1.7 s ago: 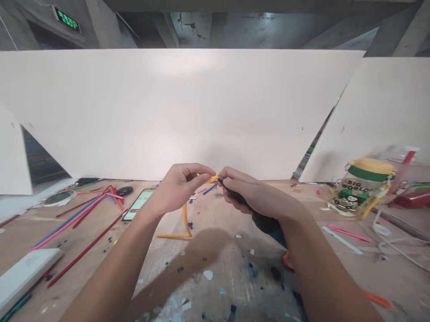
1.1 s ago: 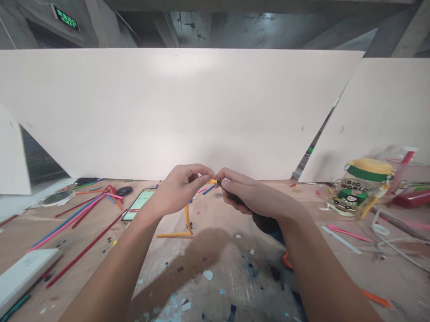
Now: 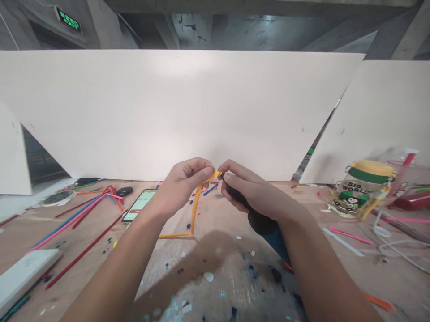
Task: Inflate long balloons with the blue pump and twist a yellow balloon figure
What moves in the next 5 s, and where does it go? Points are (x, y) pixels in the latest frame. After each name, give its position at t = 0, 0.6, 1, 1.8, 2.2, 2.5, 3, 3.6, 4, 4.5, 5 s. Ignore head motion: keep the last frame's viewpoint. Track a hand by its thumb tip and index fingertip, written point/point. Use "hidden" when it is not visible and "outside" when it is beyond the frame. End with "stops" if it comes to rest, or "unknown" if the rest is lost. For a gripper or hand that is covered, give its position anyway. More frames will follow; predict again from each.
blue hand pump with black nozzle: (265, 224) (220, 219) (217, 221) (219, 234) (220, 239) (220, 240) (220, 241) (214, 242) (216, 244) (217, 248) (219, 248)
long yellow balloon: (195, 207) (200, 220) (200, 223) (205, 214) (219, 161) (211, 210) (226, 160) (193, 227) (197, 227) (198, 230) (201, 231)
left hand: (215, 169)/(215, 175) (220, 169)/(218, 169) (212, 168)/(219, 163) (211, 171)/(216, 168) (214, 179)/(220, 171) (218, 183)/(221, 172) (215, 185)/(222, 177) (205, 180)/(213, 182) (204, 179)/(212, 182) (208, 181)/(215, 187) (210, 184)/(217, 189)
right hand: (225, 176)/(221, 182) (228, 156)/(229, 158) (221, 160)/(223, 164) (218, 166)/(221, 169) (224, 170)/(223, 169) (226, 173)/(223, 169) (233, 172)/(229, 173) (228, 177)/(222, 180) (225, 179)/(223, 178) (233, 192)/(244, 196) (235, 192)/(246, 194)

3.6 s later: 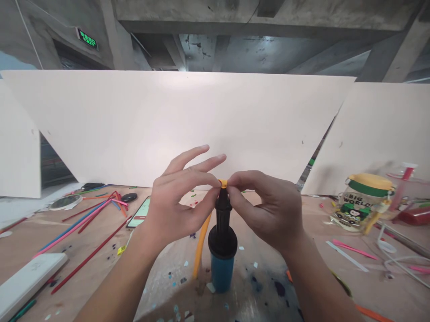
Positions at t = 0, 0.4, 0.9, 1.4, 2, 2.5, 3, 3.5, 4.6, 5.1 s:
blue hand pump with black nozzle: (222, 247) (224, 248) (225, 251) (227, 251) (225, 242) (224, 237) (222, 244) (220, 250) (220, 248) (225, 250)
long yellow balloon: (203, 233) (206, 232) (208, 235) (210, 236) (208, 233) (217, 226) (204, 189) (212, 162) (190, 147) (197, 150)
left hand: (213, 190)/(221, 191) (212, 189)/(220, 192) (216, 190)/(223, 196) (218, 193)/(225, 198) (219, 191)/(227, 191) (219, 189)/(221, 190) (211, 185)/(222, 188) (208, 172)/(217, 147) (213, 188)/(217, 196) (222, 194)/(224, 202)
right hand: (233, 188)/(229, 190) (231, 189)/(230, 188) (238, 201)/(250, 205) (241, 201)/(251, 203) (240, 194)/(249, 194) (233, 191)/(245, 190) (226, 184)/(226, 184) (218, 191)/(215, 194) (224, 191)/(227, 188) (236, 195)/(237, 193)

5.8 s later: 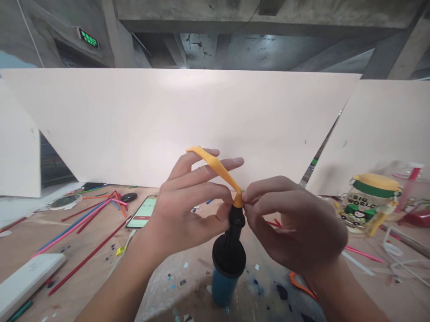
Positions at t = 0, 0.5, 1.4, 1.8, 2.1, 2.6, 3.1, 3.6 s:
blue hand pump with black nozzle: (228, 259) (229, 264) (223, 262) (226, 263) (225, 262) (224, 260) (224, 255) (213, 242)
long yellow balloon: (206, 157) (211, 158) (216, 158) (220, 159) (220, 159) (219, 159) (216, 165) (191, 166)
left hand: (226, 201)/(233, 210) (229, 203)/(237, 213) (226, 201)/(238, 212) (228, 202)/(237, 211) (228, 203)/(239, 211) (223, 205)/(234, 218) (231, 202)/(238, 194) (195, 166)/(199, 174)
right hand: (250, 212)/(253, 220) (252, 212)/(260, 241) (255, 211)/(264, 238) (256, 211)/(262, 231) (255, 209)/(261, 226) (253, 210)/(260, 226) (253, 205)/(260, 215) (215, 202)/(223, 182)

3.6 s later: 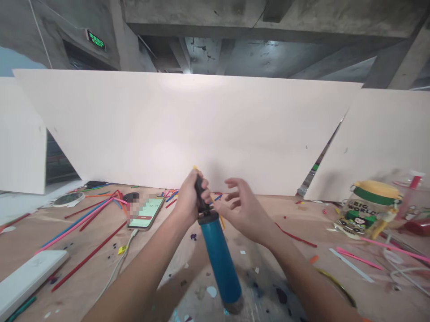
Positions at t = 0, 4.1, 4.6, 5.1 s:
long yellow balloon: (195, 168) outside outside outside
left hand: (198, 168)/(202, 176) (180, 212)/(177, 223) (185, 241)/(185, 256) (184, 238)/(181, 251)

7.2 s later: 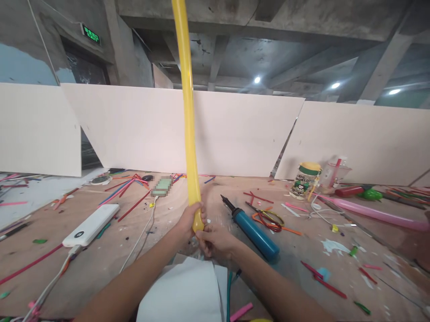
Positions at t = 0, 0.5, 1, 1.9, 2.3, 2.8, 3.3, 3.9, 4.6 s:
long yellow balloon: (188, 103) (191, 116) (159, 165) (163, 177) (172, 163) (176, 161) (176, 160) (177, 158) (180, 178)
right hand: (194, 233)/(203, 245) (193, 234)/(201, 247) (206, 240)/(211, 248) (203, 240)/(206, 247) (197, 236)/(201, 245) stops

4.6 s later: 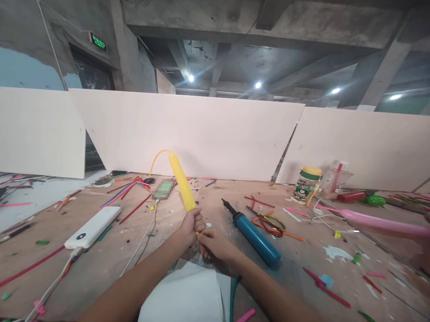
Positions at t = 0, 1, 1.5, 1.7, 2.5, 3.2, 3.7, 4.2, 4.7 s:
long yellow balloon: (181, 181) (181, 183) (182, 184) (183, 185) (185, 193) (186, 202) (215, 218) (219, 211) (233, 217)
left hand: (203, 209)/(192, 219) (202, 209)/(193, 219) (202, 209)/(192, 220) (204, 210)/(193, 220) (202, 208)/(204, 214) (199, 204)/(193, 216) (213, 230)/(208, 228) (213, 206)/(206, 220) (218, 216)/(214, 222)
right hand: (196, 238)/(202, 249) (197, 238)/(201, 248) (198, 238)/(200, 247) (197, 238)/(201, 247) (198, 239)/(201, 248) (200, 242)/(203, 249) (209, 217)/(214, 215) (226, 205)/(227, 205) (221, 210)/(220, 218)

